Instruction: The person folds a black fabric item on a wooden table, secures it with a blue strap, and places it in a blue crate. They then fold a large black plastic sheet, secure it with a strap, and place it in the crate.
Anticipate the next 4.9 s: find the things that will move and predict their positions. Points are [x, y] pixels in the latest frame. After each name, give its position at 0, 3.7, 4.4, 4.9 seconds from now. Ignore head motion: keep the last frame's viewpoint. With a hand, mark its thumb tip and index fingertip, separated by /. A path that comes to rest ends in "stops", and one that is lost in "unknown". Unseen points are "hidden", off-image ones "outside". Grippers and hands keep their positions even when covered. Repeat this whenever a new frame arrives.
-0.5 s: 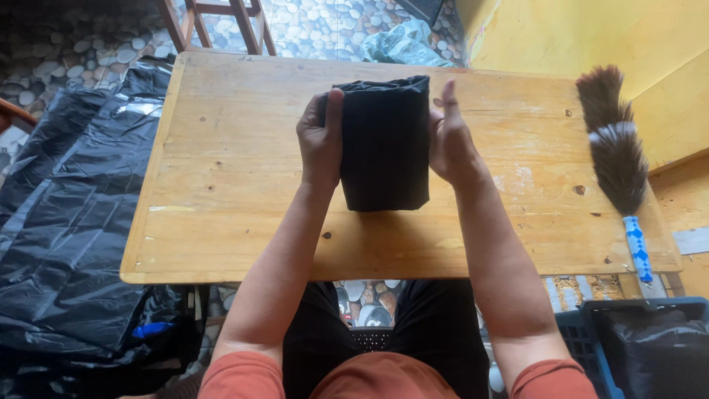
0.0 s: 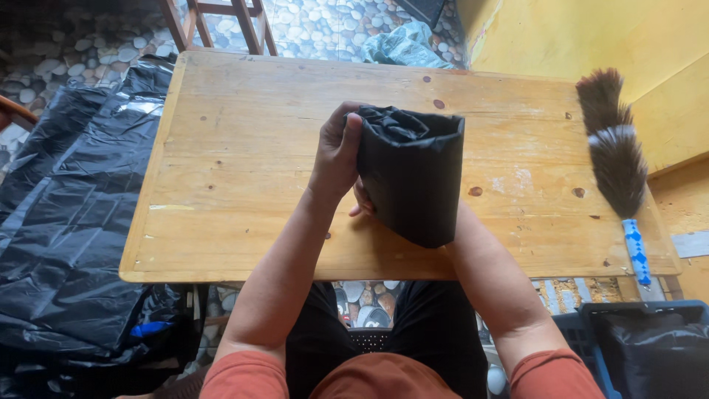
folded black fabric bundle: [410, 175] hidden [419, 144] [430, 161]
black VISION pouch with blue zipper: hidden outside [62, 336] [297, 157]
left hand: [352, 114]/[373, 116] outside outside [289, 121]/[251, 92]

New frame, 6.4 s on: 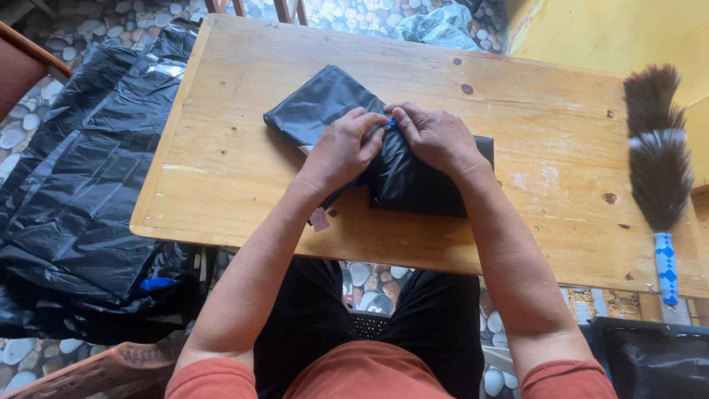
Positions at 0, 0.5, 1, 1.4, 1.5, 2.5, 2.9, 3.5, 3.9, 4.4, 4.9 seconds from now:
black VISION pouch with blue zipper: [323, 114] [340, 109] [339, 120] [348, 115] [351, 115] [349, 118] [348, 116] [346, 119] [345, 120] [340, 118] [350, 115]
left hand: [382, 133]/[388, 121] [344, 174]/[341, 163] [358, 179]/[363, 167] [346, 174]/[342, 170] [350, 173]/[348, 172] [367, 166]/[357, 172] [371, 166]/[360, 171] [367, 175]/[361, 164] [366, 162]/[356, 169] [367, 140]/[364, 148] [355, 174]/[340, 162]
right hand: [399, 112]/[388, 109] [394, 110]/[398, 125] [407, 104]/[410, 116] [413, 101]/[410, 109] [418, 99]/[410, 103] [420, 94]/[417, 105] [419, 94]/[417, 105] [422, 93]/[418, 103] [416, 98]/[415, 108] [406, 102]/[410, 118] [415, 99]/[418, 117]

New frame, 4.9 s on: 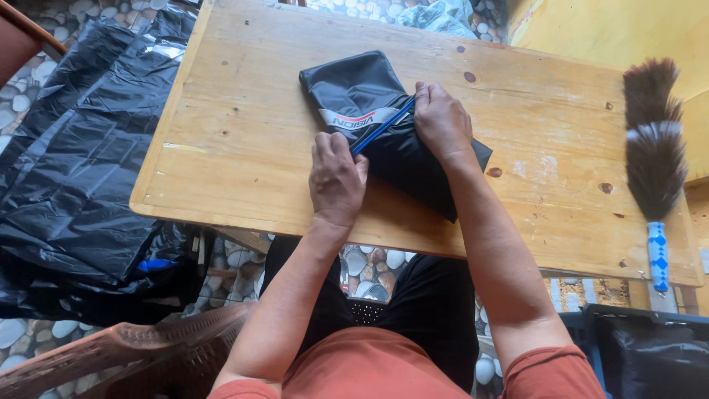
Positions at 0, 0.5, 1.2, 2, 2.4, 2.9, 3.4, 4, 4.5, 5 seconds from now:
folded black fabric bundle: [419, 161] [417, 158] [420, 151] [418, 151] [415, 151] [418, 153] [413, 152] stops
left hand: [358, 157]/[343, 145] [362, 153]/[361, 150] [368, 146]/[363, 133] [369, 136]/[369, 128] [368, 129]/[360, 134] [385, 138]/[385, 127] [361, 136]/[359, 138] [364, 142]/[354, 140] [367, 136]/[363, 135] [362, 141]/[350, 138]

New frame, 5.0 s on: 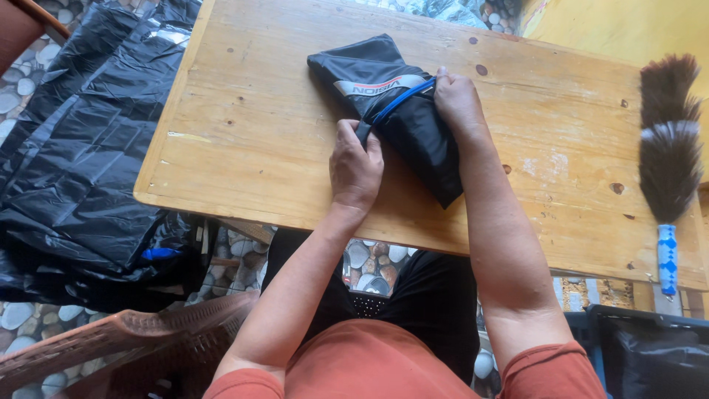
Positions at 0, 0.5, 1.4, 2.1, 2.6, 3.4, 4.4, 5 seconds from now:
folded black fabric bundle: [423, 141] [423, 139] [423, 143] [424, 152] [419, 157] [421, 172] hidden hidden
black VISION pouch with blue zipper: [368, 78] [364, 78] [366, 78] [367, 81] [368, 60] [377, 55] [448, 112] [420, 75]
left hand: [371, 133]/[360, 129] [387, 137]/[373, 133] [375, 129]/[379, 113] [393, 143]/[400, 127] [408, 111]/[396, 98] [427, 133]/[403, 124] [418, 191]/[409, 149] [423, 164]/[412, 158]
right hand: [442, 66]/[442, 97] [444, 63]/[439, 93] [443, 67]/[440, 90] [444, 65]/[440, 85] [458, 59]/[452, 66] [469, 61]/[449, 83] [437, 178]/[446, 138] [444, 146]/[465, 114]

